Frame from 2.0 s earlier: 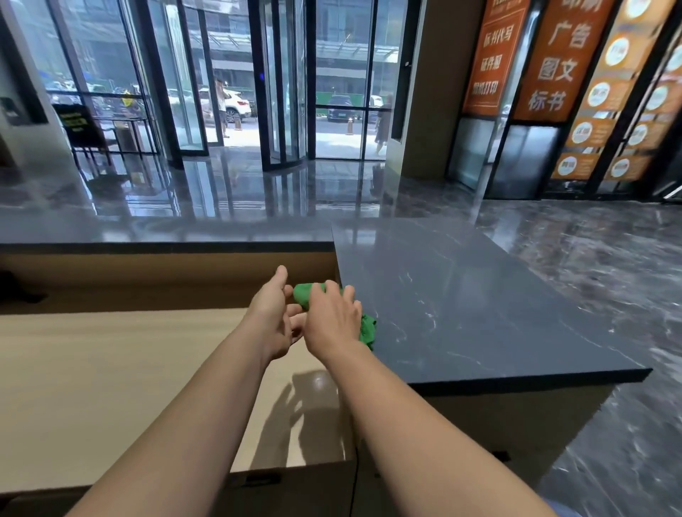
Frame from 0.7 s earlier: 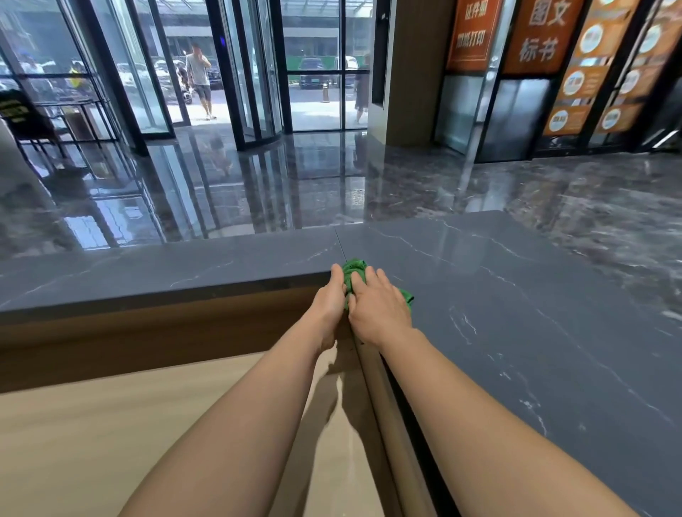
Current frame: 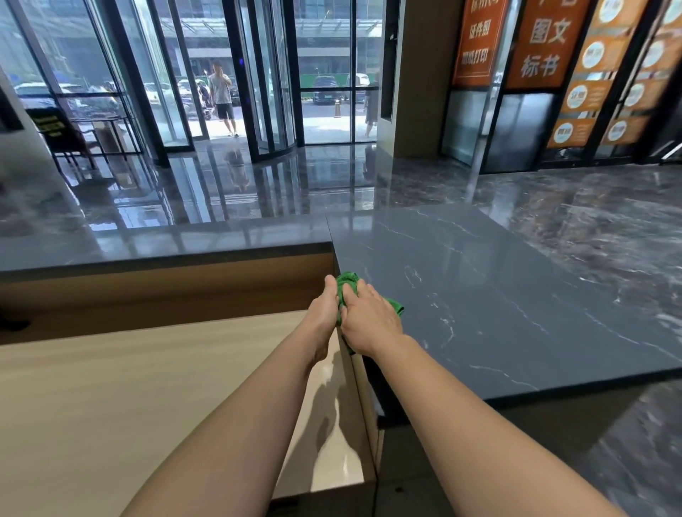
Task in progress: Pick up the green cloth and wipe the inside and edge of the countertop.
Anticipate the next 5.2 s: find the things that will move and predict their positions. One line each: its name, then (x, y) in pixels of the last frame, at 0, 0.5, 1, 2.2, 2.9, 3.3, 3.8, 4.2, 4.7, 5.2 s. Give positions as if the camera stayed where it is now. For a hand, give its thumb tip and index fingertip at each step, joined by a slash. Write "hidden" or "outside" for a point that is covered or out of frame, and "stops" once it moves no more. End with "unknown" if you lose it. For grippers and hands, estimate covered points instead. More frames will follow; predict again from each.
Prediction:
green cloth: (362, 304) (378, 371) (405, 427) (589, 388) outside outside outside hidden hidden hidden
left hand: (331, 270)/(348, 291) (340, 329)/(363, 341) (399, 429)/(391, 377) (586, 387)/(572, 357) (636, 342)/(623, 336) (673, 355)/(646, 349) outside outside unknown
right hand: (345, 305)/(344, 283) (359, 365)/(355, 355) (404, 424)/(384, 364) (586, 403)/(564, 356) (677, 384)/(642, 345) outside outside unknown

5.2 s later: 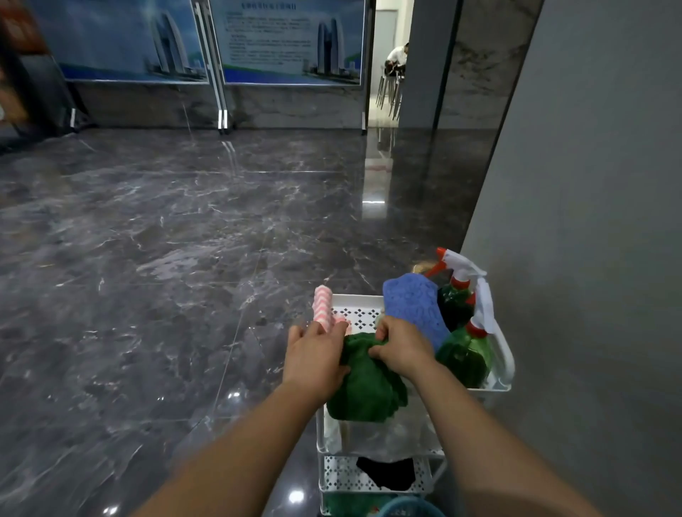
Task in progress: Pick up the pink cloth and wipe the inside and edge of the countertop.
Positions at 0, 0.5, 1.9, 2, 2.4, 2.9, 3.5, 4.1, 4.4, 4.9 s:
green cloth: (367, 379) (356, 396) (350, 407) (350, 407) (350, 407) (350, 407) hidden hidden hidden hidden
pink and white zigzag cloth: (325, 309) (325, 309) (296, 269) (297, 270) (220, 294) outside hidden hidden hidden hidden
left hand: (349, 359)/(347, 318) (340, 387)/(338, 383) (252, 272)/(293, 297) (260, 283)/(277, 295) (177, 320)/(176, 305) outside unknown
right hand: (370, 349)/(382, 343) (367, 391)/(358, 378) (311, 262)/(307, 256) (314, 263)/(312, 262) (253, 278)/(239, 274) outside unknown

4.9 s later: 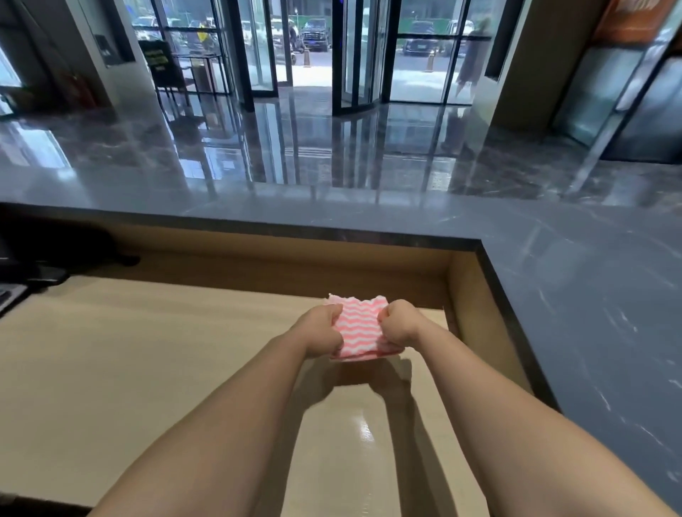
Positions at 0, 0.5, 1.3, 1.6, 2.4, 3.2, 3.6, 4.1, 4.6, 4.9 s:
pink and white zigzag cloth: (360, 327) (369, 320) (362, 313) (329, 293) (347, 288) (387, 315) (331, 321) (429, 335) (312, 339) (401, 341)
left hand: (333, 343)/(345, 321) (334, 336)/(332, 296) (318, 341)/(306, 292) (317, 341)/(309, 295) (317, 342)/(306, 292) (317, 337)/(304, 293) (297, 369)/(281, 338) (285, 396)/(279, 330) (284, 399)/(280, 344) (284, 397)/(278, 335)
right hand: (384, 322)/(381, 324) (384, 320)/(383, 317) (337, 307)/(352, 295) (310, 294)/(315, 297) (328, 295)/(334, 305) (365, 311)/(380, 297) (313, 325)/(321, 302) (404, 329)/(421, 314) (290, 345)/(300, 318) (377, 342)/(390, 319)

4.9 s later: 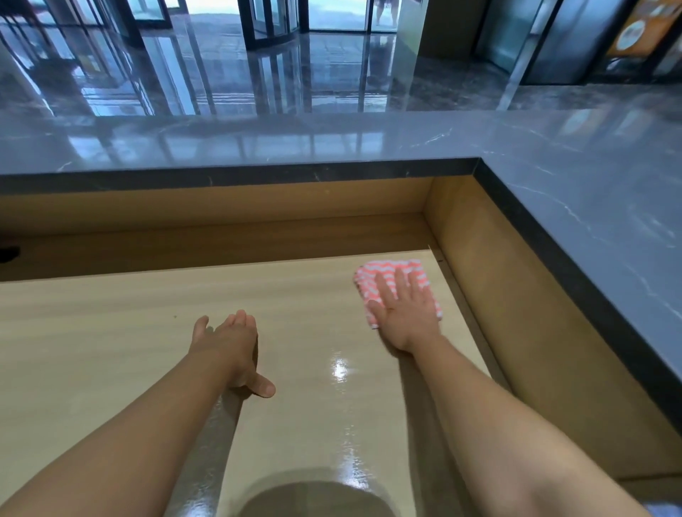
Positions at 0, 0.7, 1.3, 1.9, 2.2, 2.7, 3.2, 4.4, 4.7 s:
pink and white zigzag cloth: (396, 293) (310, 329) (445, 317) (296, 359) (408, 358) (422, 381) (361, 388) (446, 427) (491, 432)
left hand: (276, 388)/(249, 316) (276, 390)/(250, 327) (277, 390)/(249, 321) (256, 407)/(246, 348) (280, 473)/(254, 419) (282, 492)/(257, 425) (280, 491)/(254, 413) (279, 494)/(251, 410) (282, 489)/(255, 407)
right hand: (371, 299)/(379, 270) (279, 342)/(292, 304) (418, 318)/(431, 292) (261, 377)/(269, 336) (380, 366)/(391, 328) (388, 381)/(409, 344) (328, 401)/(339, 355) (417, 435)/(428, 388) (456, 433)/(473, 391)

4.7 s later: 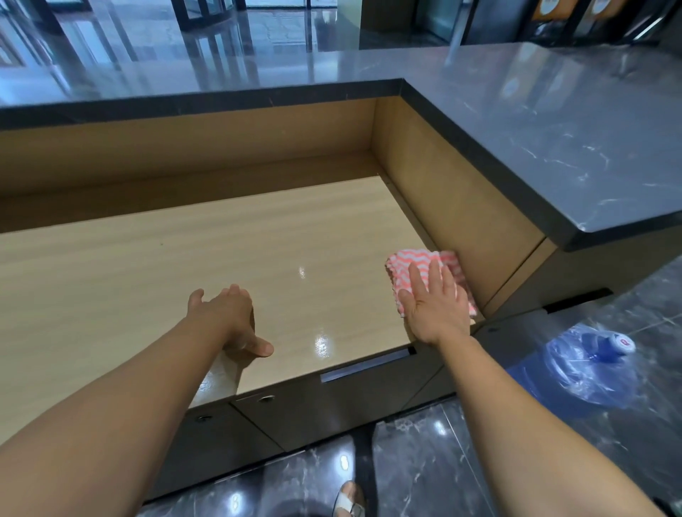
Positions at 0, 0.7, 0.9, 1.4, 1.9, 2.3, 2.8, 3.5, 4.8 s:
pink and white zigzag cloth: (430, 284) (337, 326) (415, 301) (381, 315) (84, 385) (209, 331) (183, 322) (271, 271) (255, 246)
left hand: (275, 346)/(245, 301) (224, 368)/(200, 358) (225, 369)/(203, 355) (164, 366)/(155, 349) outside (10, 396)/(17, 377) (11, 395)/(26, 360) (72, 347)/(64, 301) (68, 347)/(54, 302)
right hand: (405, 288)/(416, 260) (312, 339)/(317, 300) (390, 308)/(398, 276) (348, 315)/(368, 284) (30, 409)/(64, 356) (172, 344)/(196, 302) (144, 321)/(178, 288) (241, 276)/(261, 248) (225, 245)/(252, 224)

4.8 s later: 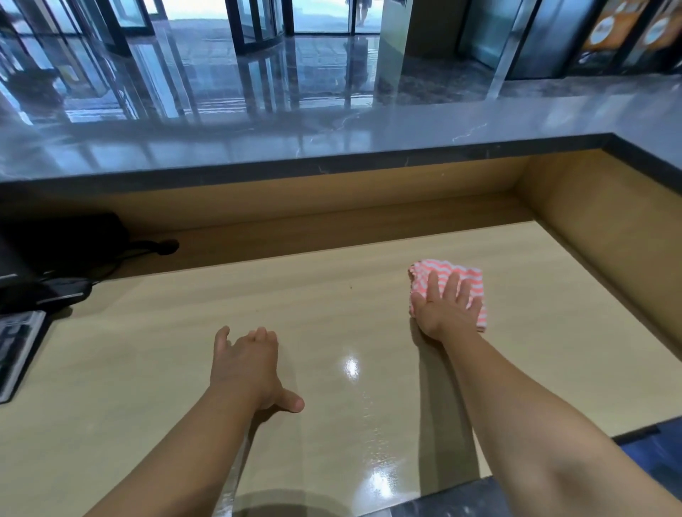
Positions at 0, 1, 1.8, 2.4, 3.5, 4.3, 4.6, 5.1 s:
pink and white zigzag cloth: (448, 295) (417, 250) (351, 228) (314, 230) (279, 253) (108, 347) (246, 303) (214, 329)
left hand: (308, 399)/(275, 346) (286, 329)/(255, 276) (285, 330)/(252, 273) (283, 320)/(251, 266) (162, 381)/(125, 346) (111, 458)/(89, 441) (124, 461)/(95, 450) (84, 492)/(78, 443)
right hand: (419, 292)/(436, 271) (393, 253)/(403, 235) (335, 243)/(342, 251) (298, 249)/(306, 248) (255, 265)/(266, 251) (78, 381)/(77, 342) (218, 318)/(226, 286) (176, 340)/(197, 305)

